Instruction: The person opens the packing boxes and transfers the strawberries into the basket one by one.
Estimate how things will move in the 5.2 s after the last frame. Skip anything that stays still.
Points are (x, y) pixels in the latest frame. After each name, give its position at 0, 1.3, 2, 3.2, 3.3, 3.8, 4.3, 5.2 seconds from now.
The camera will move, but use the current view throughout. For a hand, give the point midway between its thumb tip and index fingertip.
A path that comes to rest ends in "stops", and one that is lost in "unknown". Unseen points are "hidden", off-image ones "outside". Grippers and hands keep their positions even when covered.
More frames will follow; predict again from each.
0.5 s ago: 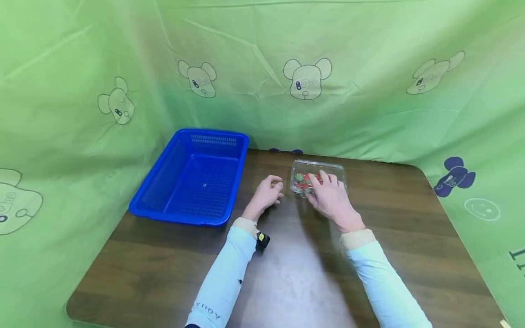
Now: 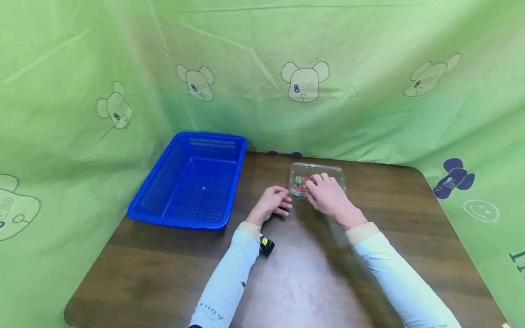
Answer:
left hand: (297, 193) (299, 196) (298, 196) (299, 204) (298, 205) (297, 208) (296, 215) (239, 194)
right hand: (317, 193) (318, 196) (316, 193) (323, 149) (323, 147) (322, 150) (317, 163) (303, 188)

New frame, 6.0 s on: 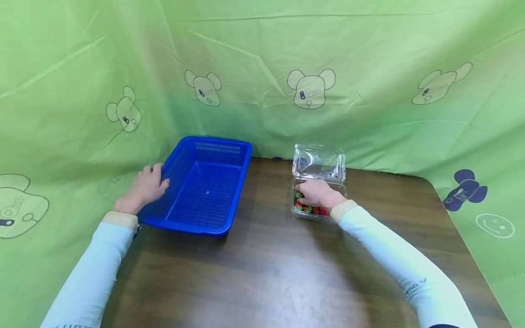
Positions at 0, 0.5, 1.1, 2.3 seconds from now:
red strawberry: (299, 194) (299, 193) (297, 170) (217, 155)
right hand: (307, 200) (308, 198) (302, 175) (223, 158)

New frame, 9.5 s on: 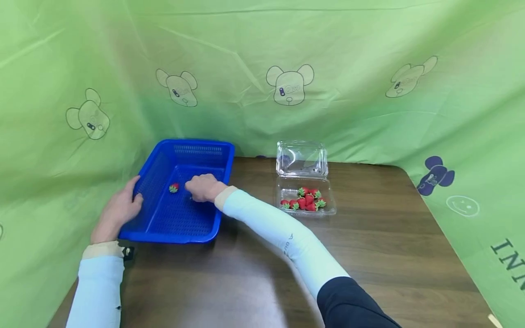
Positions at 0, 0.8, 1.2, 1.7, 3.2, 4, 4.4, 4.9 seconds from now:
red strawberry: (194, 195) (202, 194) (207, 193) stops
red strawberry: (285, 204) (285, 204) (285, 204) (285, 204) (287, 203) (264, 166) (232, 166) (204, 183)
right hand: (197, 195) (193, 182) (218, 164) (269, 156) (296, 205) (266, 172) (233, 170) (204, 189)

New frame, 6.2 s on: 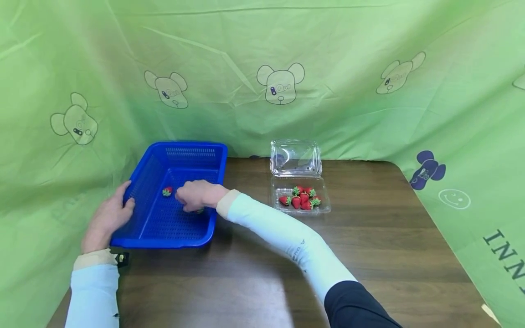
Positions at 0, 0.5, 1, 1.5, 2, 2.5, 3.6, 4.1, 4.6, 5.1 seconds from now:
red strawberry: (285, 200) (285, 200) (285, 200) (284, 201) (285, 186) (245, 167) hidden hidden (196, 223) (196, 223)
right hand: (189, 207) (223, 170) (280, 185) (290, 204) (292, 192) (249, 172) (188, 226) (187, 221) (231, 183) (286, 184)

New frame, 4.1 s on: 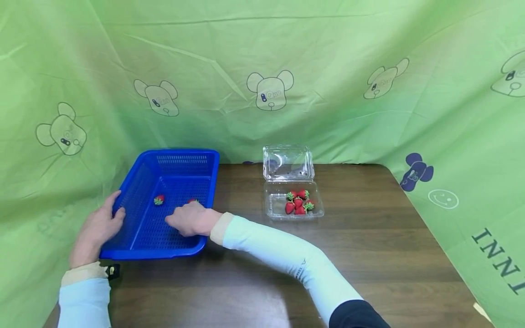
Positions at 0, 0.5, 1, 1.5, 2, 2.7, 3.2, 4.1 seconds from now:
red strawberry: (290, 208) (290, 208) (290, 208) (290, 208) (287, 207) (275, 187) (254, 181) (204, 178)
right hand: (178, 229) (223, 189) (278, 189) (293, 212) (295, 211) (279, 191) (259, 186) (205, 183)

